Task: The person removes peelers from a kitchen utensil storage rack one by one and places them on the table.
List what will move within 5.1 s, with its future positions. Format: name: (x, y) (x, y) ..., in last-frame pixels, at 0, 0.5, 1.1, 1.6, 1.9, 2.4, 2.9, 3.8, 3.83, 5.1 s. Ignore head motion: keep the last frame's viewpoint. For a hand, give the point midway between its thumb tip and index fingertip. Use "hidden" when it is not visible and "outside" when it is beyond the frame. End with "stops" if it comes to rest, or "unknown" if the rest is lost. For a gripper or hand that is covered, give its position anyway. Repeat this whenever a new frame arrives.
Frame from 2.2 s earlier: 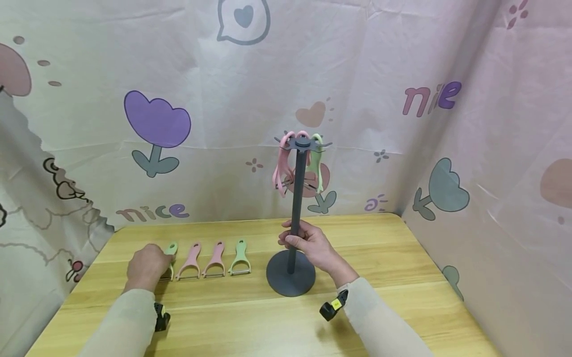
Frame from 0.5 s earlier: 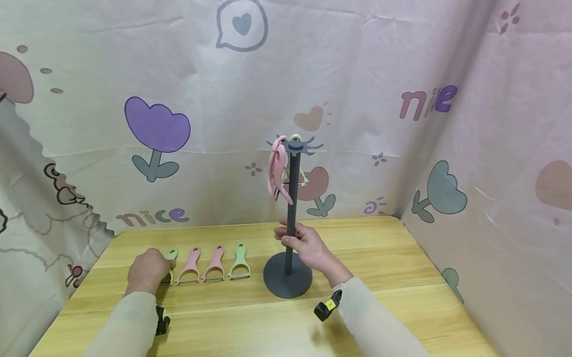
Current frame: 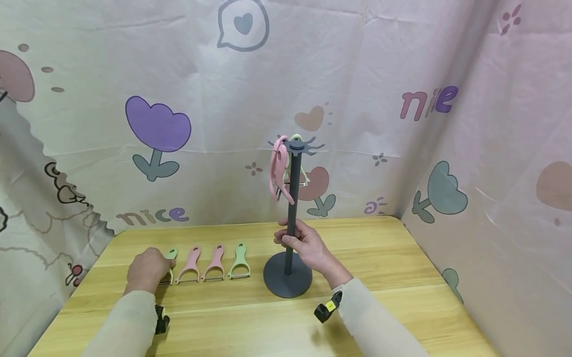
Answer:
left hand: (157, 267) (158, 268) (157, 267) (155, 264) (163, 250) (202, 219) (240, 194) (276, 178) (276, 178) (278, 174)

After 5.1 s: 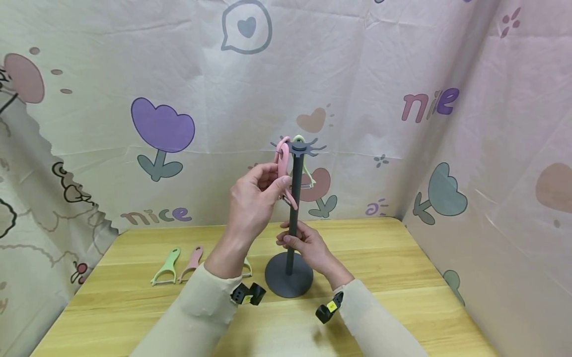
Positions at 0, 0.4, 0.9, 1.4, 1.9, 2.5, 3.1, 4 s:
pink peeler: (283, 174) (283, 172) (279, 173) (272, 175) (260, 182) (251, 205) (248, 237) (243, 295)
left hand: (280, 174) (279, 172) (276, 171) (269, 174) (255, 181) (245, 206) (241, 238) (235, 294)

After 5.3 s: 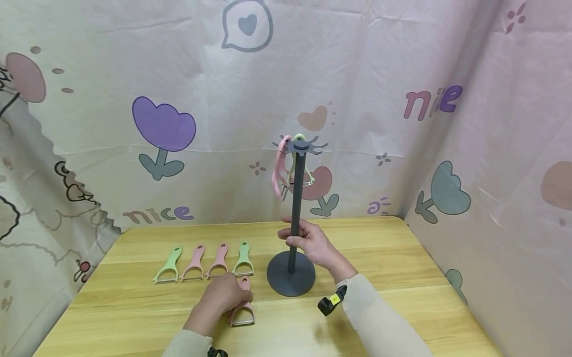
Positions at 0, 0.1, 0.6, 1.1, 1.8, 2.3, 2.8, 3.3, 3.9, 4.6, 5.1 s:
pink peeler: (278, 166) (278, 166) (278, 166) (278, 166) (278, 166) (278, 166) (278, 166) (278, 166) (278, 166) (290, 173) (287, 174)
left hand: (236, 301) (236, 302) (238, 301) (237, 300) (237, 300) (238, 296) (239, 270) (255, 217) (277, 179) (287, 177) (285, 178)

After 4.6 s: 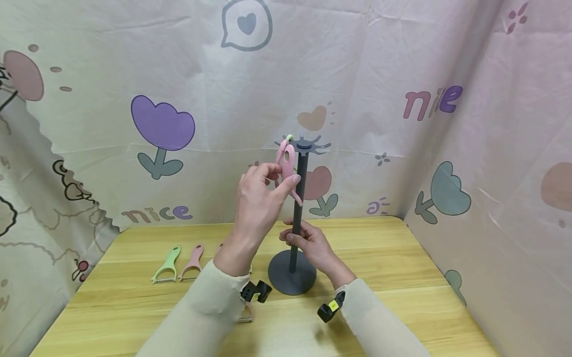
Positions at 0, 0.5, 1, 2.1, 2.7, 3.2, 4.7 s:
pink peeler: (288, 174) (286, 175) (285, 175) (278, 172) (271, 176) (257, 185) (219, 248)
left hand: (286, 176) (284, 178) (284, 178) (277, 172) (269, 177) (255, 187) (214, 251)

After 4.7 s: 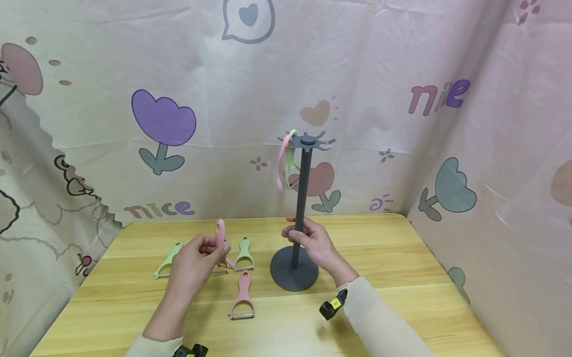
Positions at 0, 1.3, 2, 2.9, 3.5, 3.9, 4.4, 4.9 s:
pink peeler: (222, 245) (214, 296) stops
left hand: (216, 247) (208, 296) stops

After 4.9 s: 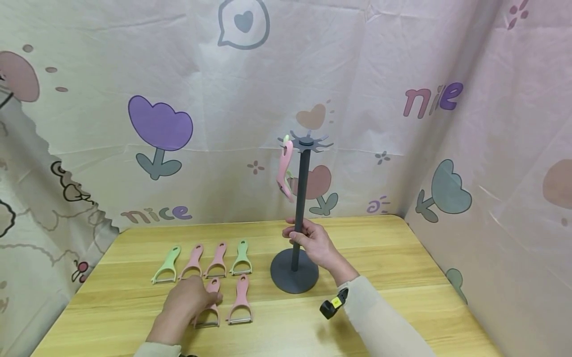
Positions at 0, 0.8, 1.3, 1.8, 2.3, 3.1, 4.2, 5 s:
left hand: (206, 299) (206, 285) (214, 255) (227, 230) (236, 214) (243, 208) (282, 173) (283, 173)

